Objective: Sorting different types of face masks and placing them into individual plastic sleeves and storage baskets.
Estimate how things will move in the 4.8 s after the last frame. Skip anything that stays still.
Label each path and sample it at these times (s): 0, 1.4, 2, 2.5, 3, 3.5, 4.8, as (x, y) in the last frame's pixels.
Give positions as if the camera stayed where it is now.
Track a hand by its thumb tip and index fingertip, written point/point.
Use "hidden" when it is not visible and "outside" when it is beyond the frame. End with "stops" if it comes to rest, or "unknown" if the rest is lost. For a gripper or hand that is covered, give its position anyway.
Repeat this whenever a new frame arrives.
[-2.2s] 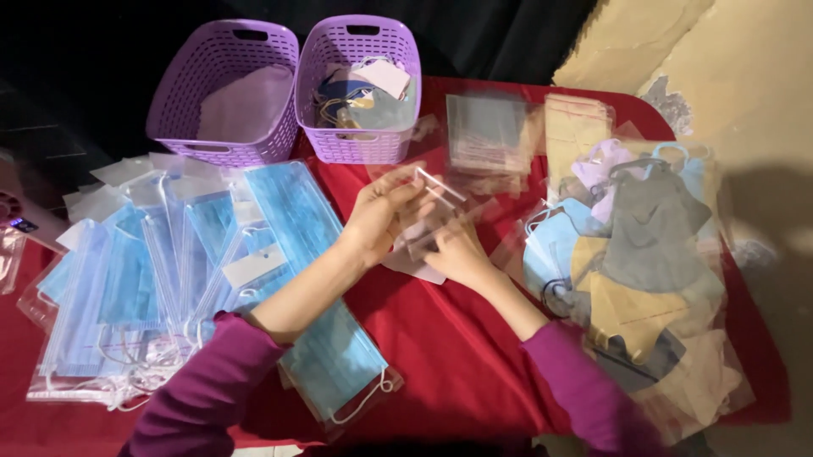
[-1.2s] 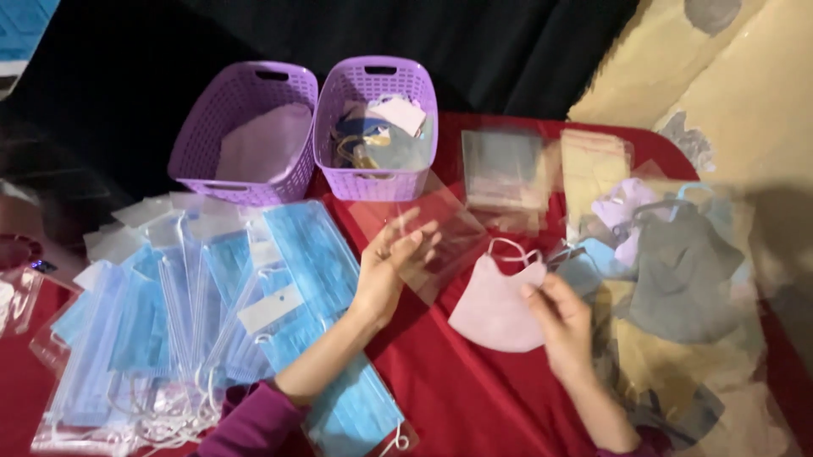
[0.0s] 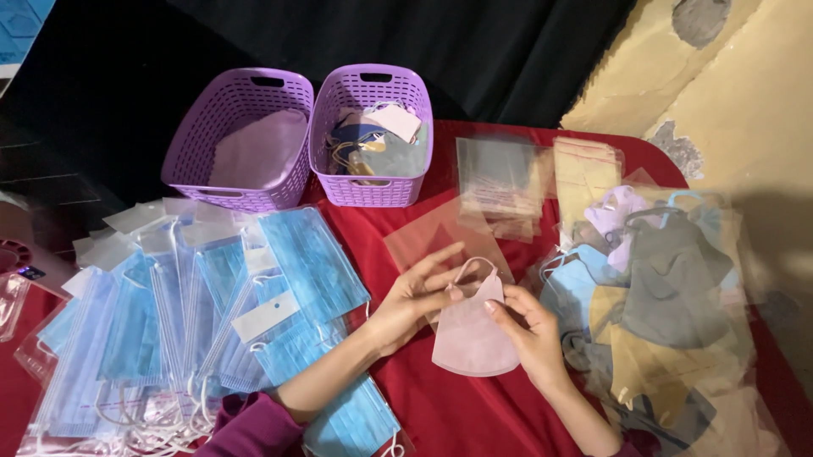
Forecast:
pink fabric face mask: (476, 333) (463, 277) (463, 265) (461, 262) (462, 263) (459, 263) (681, 235)
clear plastic sleeve: (445, 249) (445, 255) (453, 257) (457, 260) (458, 259) (457, 260) (681, 232)
left hand: (462, 294)/(464, 246) (463, 291)/(453, 243) (463, 294)/(457, 258) (460, 295)/(448, 253) (460, 295)/(446, 253) (451, 286)/(450, 261) (410, 258)/(425, 235)
right hand: (488, 305)/(487, 294) (493, 301)/(490, 297) (490, 301)/(486, 297) (488, 300)/(482, 297) (490, 300)/(480, 300) (495, 296)/(487, 300) (720, 254)/(752, 235)

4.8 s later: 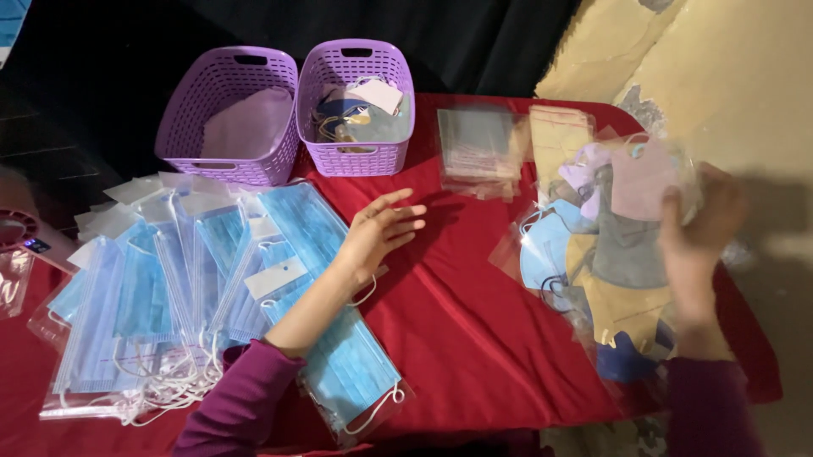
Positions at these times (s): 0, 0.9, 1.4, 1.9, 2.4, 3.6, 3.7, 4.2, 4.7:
grey fabric face mask: (382, 126) (382, 126) (382, 126) (383, 125) (432, 93) (407, 289) stops
clear plastic sleeve: hidden hidden hidden hidden hidden (482, 157) (484, 157) (462, 199) (402, 220)
left hand: (398, 214)/(411, 192) (324, 137)/(344, 108) (379, 131)/(386, 100) (372, 111)/(376, 106) (398, 90)/(403, 65) (369, 212)/(379, 203) (369, 212)/(381, 205) (407, 202)/(426, 222) (401, 234)/(407, 207)
right hand: (674, 190)/(701, 171) (469, 244)/(467, 221) (470, 244)/(469, 220) (471, 242)/(470, 220) (470, 242)/(469, 220) (482, 198)/(484, 188) (484, 198)/(489, 193) (461, 229)/(463, 228) (416, 273)/(413, 263)

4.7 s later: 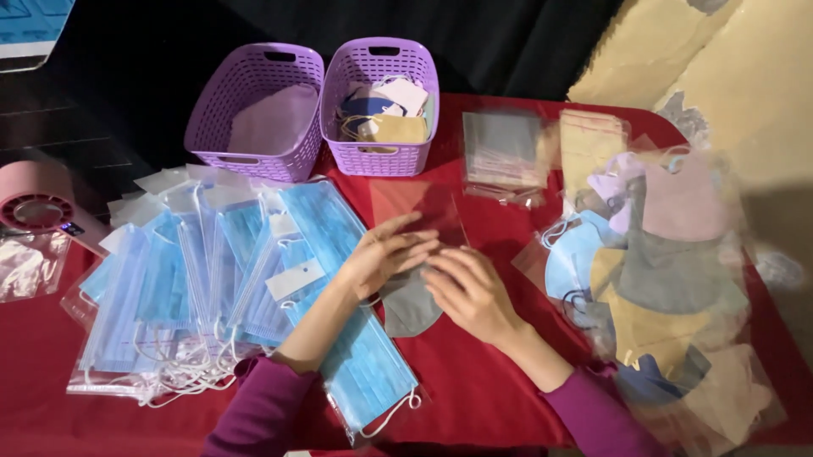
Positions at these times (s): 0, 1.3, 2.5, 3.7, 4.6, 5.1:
grey fabric face mask: (410, 306) (480, 295) (457, 265) (444, 278) (443, 247) (463, 251)
clear plastic sleeve: (417, 226) (402, 216) (400, 209) (408, 205) (414, 213) (416, 217)
left hand: (415, 240)/(423, 213) (387, 205)/(382, 180) (398, 209)/(391, 183) (400, 209)/(413, 190) (408, 227)/(396, 192) (425, 238)/(397, 190)
right hand: (427, 282)/(425, 271) (503, 283)/(492, 229) (472, 246)/(479, 240) (460, 264)/(460, 240) (475, 253)/(486, 232) (486, 247)/(487, 224)

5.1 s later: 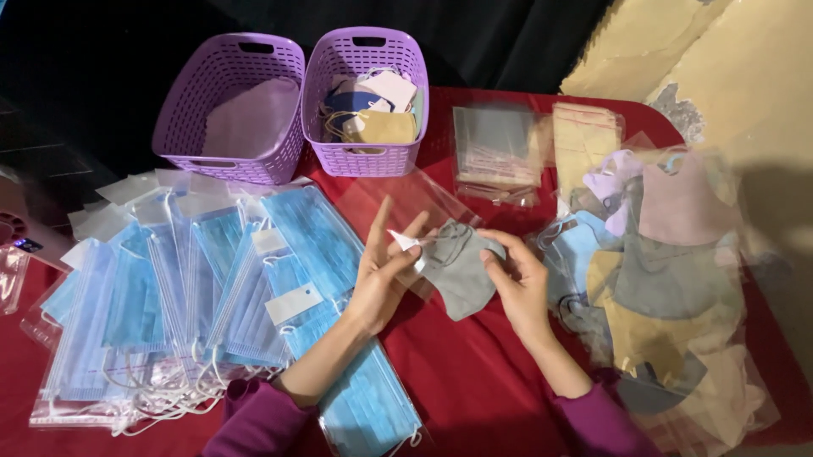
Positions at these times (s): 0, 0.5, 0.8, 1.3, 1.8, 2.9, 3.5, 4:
grey fabric face mask: (461, 267) (442, 257) (440, 266) (431, 246) (425, 232) (422, 231) (553, 205) (644, 200)
clear plastic sleeve: (409, 226) (418, 221) (424, 231) (421, 232) (416, 229) (421, 231) (544, 193) (640, 190)
left hand: (420, 249)/(388, 197) (421, 256)/(397, 212) (450, 276)/(422, 210) (435, 262)/(423, 222) (411, 239)/(413, 211) (419, 254)/(415, 215) (389, 229)/(399, 206) (395, 234)/(415, 209)
right hand: (483, 254)/(484, 231) (464, 267)/(451, 251) (461, 274)/(449, 242) (445, 290)/(435, 242) (441, 296)/(430, 247) (479, 276)/(449, 247) (594, 205)/(603, 197) (715, 206)/(777, 183)

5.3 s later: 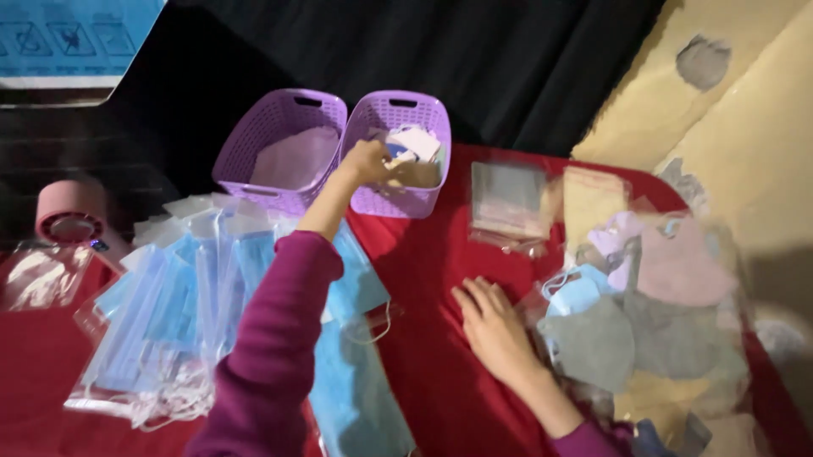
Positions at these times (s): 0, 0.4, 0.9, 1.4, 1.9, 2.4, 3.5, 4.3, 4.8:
tan fabric face mask: (417, 174) (417, 175) (413, 144) (432, 281) (420, 303) (409, 294) stops
clear plastic sleeve: hidden hidden hidden hidden hidden (509, 217) (440, 278) (425, 266) (420, 260)
left hand: (402, 168)/(389, 165) (399, 188)/(389, 168) (385, 142)/(388, 130) (405, 274)/(407, 260) (392, 270)/(397, 262) (378, 270)/(391, 267) (458, 309)/(448, 253) (423, 270)/(416, 243) (384, 244)/(380, 227)
right hand: (469, 318)/(457, 290) (475, 320)/(457, 290) (467, 314)/(455, 289) (465, 310)/(458, 292) (496, 274)/(488, 265) (531, 224)/(539, 207) (462, 281)/(452, 262) (487, 276)/(484, 255) (452, 311)/(428, 298)

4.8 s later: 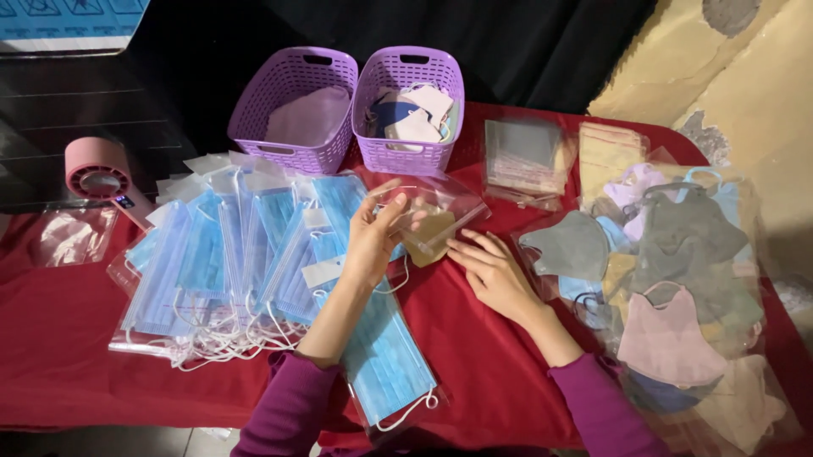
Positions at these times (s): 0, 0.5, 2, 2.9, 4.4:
tan fabric face mask: (429, 237) (442, 253) (454, 283) (466, 292) (470, 240)
left hand: (403, 197)/(398, 182) (395, 194)/(392, 182) (396, 194)/(392, 183) (402, 198)/(395, 184) (436, 229)/(405, 179)
right hand: (469, 266)/(446, 253) (473, 260)/(457, 257) (438, 286)/(436, 256) (464, 278)/(461, 263) (498, 235)/(495, 223)

